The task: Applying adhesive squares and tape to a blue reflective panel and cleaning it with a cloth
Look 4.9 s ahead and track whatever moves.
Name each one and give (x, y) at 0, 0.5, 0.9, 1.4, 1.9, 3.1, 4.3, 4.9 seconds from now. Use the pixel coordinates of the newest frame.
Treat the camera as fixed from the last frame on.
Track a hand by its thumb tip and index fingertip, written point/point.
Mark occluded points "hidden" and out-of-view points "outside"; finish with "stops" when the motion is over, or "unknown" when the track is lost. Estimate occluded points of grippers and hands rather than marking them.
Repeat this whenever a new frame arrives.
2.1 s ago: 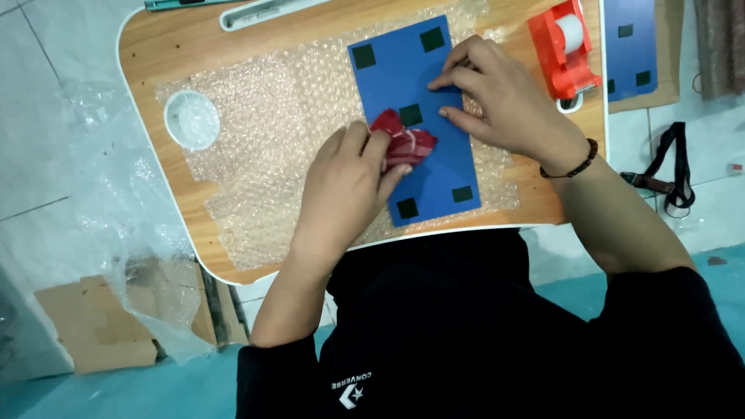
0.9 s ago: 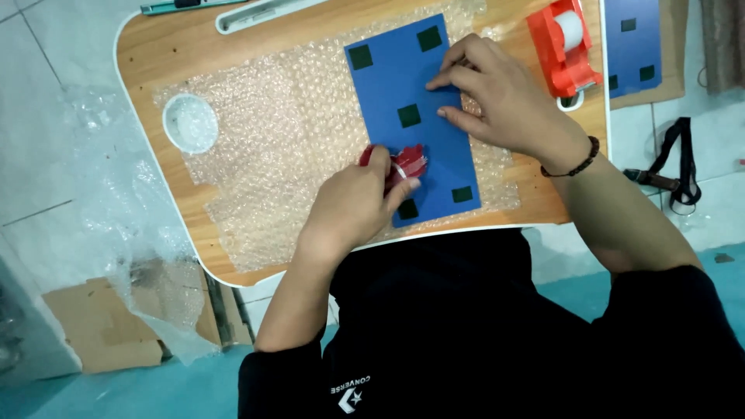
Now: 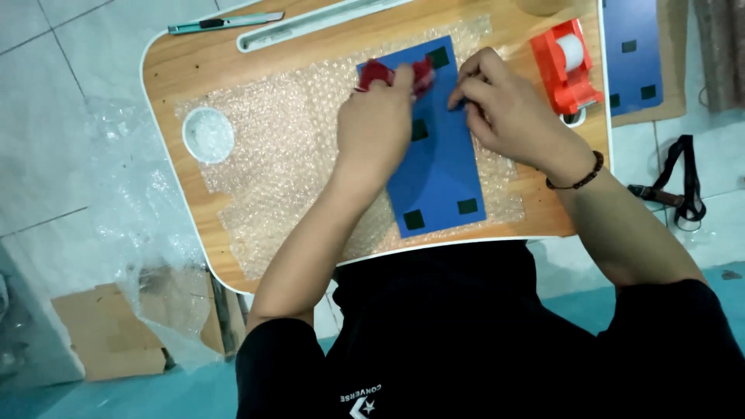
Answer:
red checked cloth: (396, 76) (425, 52) (414, 65) (405, 166) (454, 138) (463, 194) (411, 102) (413, 105)
left hand: (408, 94)/(400, 80) (453, 68)/(456, 57) (376, 82)/(388, 92) (414, 148)/(401, 135) (432, 158)/(434, 150) (452, 213)/(454, 211) (391, 125)/(396, 121) (409, 118)/(392, 131)
right hand: (470, 101)/(456, 103) (499, 91)/(476, 85) (486, 86)/(473, 83) (484, 90)/(467, 85) (484, 91)/(468, 86) (485, 89)/(468, 84) (481, 85)/(469, 80) (477, 86)/(467, 82)

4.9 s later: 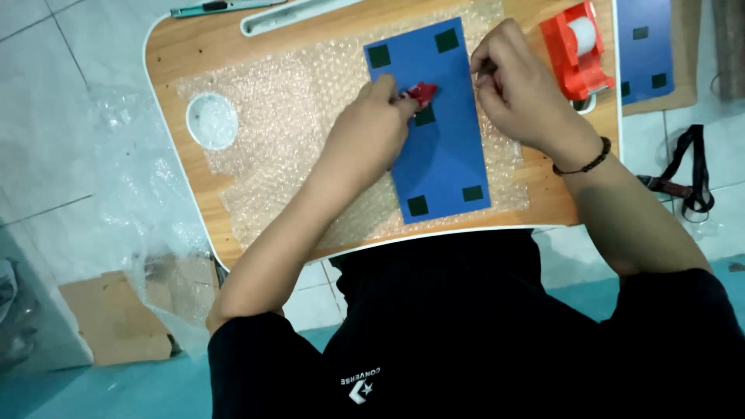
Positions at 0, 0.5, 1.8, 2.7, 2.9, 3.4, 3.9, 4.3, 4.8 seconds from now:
red checked cloth: (420, 94) (401, 52) (418, 73) (417, 82) hidden hidden hidden (379, 176) (405, 110)
left hand: (416, 107)/(398, 121) (395, 85)/(391, 68) (401, 86)/(404, 86) (400, 96)/(403, 88) (401, 78)/(404, 75) (404, 67)/(407, 70) (405, 68)/(406, 75) (379, 117)/(383, 114) (390, 126)/(393, 112)

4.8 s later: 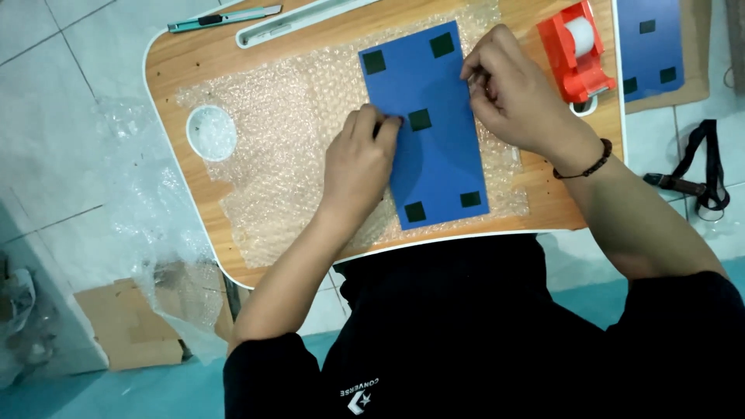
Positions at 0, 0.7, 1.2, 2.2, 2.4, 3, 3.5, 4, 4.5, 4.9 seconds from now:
red checked cloth: (399, 121) (367, 137) (367, 137) (367, 137) (367, 137) (367, 137) (380, 109) (442, 84) (407, 191) (290, 191)
left hand: (387, 135)/(391, 120) (357, 66)/(361, 64) (395, 64)/(365, 47) (388, 57)/(364, 48) (381, 55)/(364, 50) (405, 147)/(408, 86) (372, 145)/(378, 110) (456, 104)/(473, 78) (397, 216)/(402, 205) (275, 199)/(272, 187)
right hand: (474, 81)/(467, 76) (476, 84)/(467, 78) (467, 87)/(449, 58) (467, 87)/(449, 60) (468, 87)/(451, 58) (469, 86)/(450, 62) (472, 80)/(451, 63) (492, 64)/(463, 46) (466, 79)/(454, 61) (490, 99)/(480, 84)

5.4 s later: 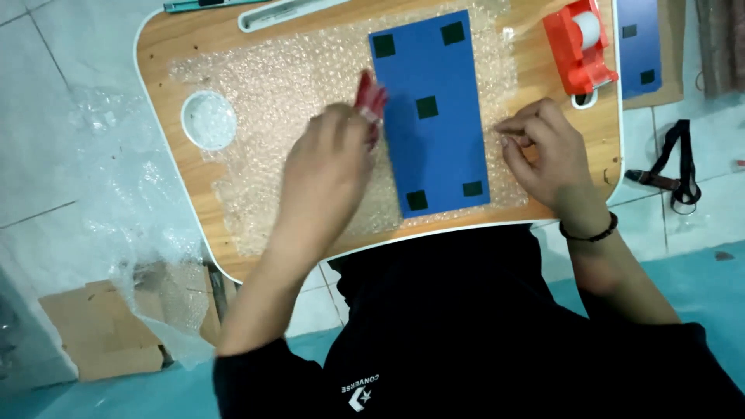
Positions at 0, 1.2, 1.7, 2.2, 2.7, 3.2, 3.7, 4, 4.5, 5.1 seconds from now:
red checked cloth: (370, 105) (485, 42) outside outside (329, 65) (312, 89) stops
left hand: (361, 143)/(365, 125) (464, 79)/(477, 52) (431, 23)/(437, 4) (427, 38)/(427, 21) (327, 90)/(315, 56) (374, 174)/(340, 122) stops
right hand: (499, 139)/(501, 135) (514, 135)/(508, 133) (512, 136)/(505, 134) (501, 140)/(499, 126) (554, 88)/(558, 82) (524, 21)/(548, 41) (499, 34)/(503, 32) (504, 26)/(513, 31) (512, 26)/(507, 15) (526, 16)/(511, 10)

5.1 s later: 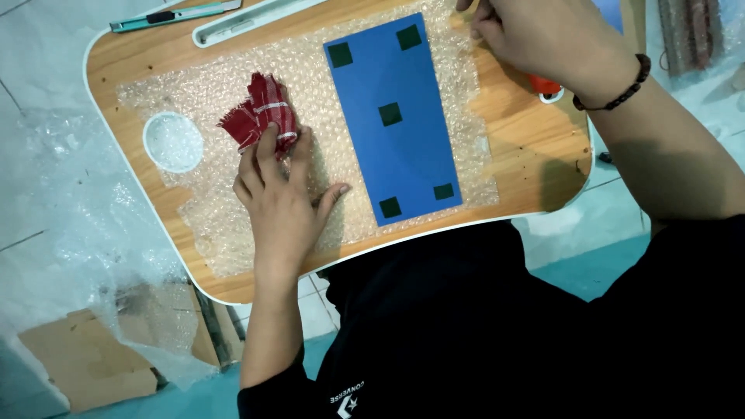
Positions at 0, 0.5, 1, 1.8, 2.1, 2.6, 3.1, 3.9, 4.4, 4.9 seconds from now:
left hand: (348, 182)/(306, 134) (438, 76)/(432, 29) (462, 43)/(456, 40) (466, 32)/(452, 35) (466, 36)/(452, 36) (468, 34)/(451, 35) (464, 35)/(446, 38) (317, 141)/(314, 112) (310, 218)/(299, 200) (367, 210)/(353, 185)
right hand: (487, 15)/(471, 10) (489, 25)/(466, 2) (499, 14)/outside (488, 28)/(492, 7) (464, 34)/(484, 9) (460, 38)/(481, 1) (466, 35)/outside (455, 77)/(443, 61) (474, 145)/(477, 120) (472, 188)/(495, 181)

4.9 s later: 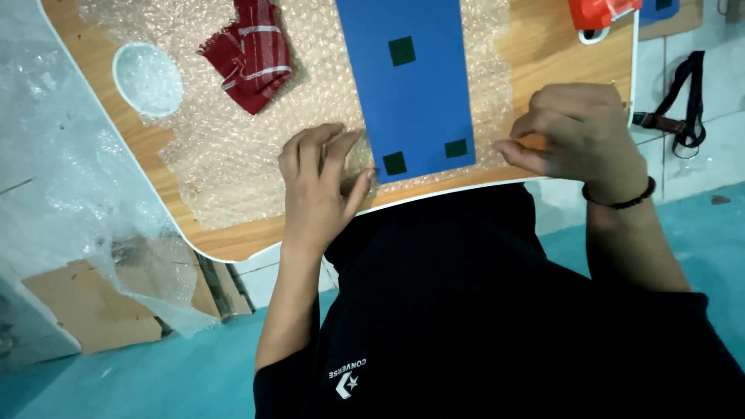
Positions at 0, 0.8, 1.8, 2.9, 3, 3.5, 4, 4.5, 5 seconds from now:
left hand: (371, 166)/(356, 136) (336, 173)/(338, 160) (325, 168)/(330, 157) (404, 180)/(372, 151) (403, 180)/(372, 151) (404, 175)/(370, 140) (393, 182)/(370, 146) (383, 183)/(368, 158) (371, 178)/(364, 157)
right hand: (491, 145)/(518, 136) (507, 225)/(533, 232) (507, 251)/(502, 255) (477, 163)/(486, 146) (478, 163)/(487, 146) (481, 156)/(488, 145) (500, 152)/(524, 139) (500, 174)/(507, 147) (532, 113)/(549, 100)

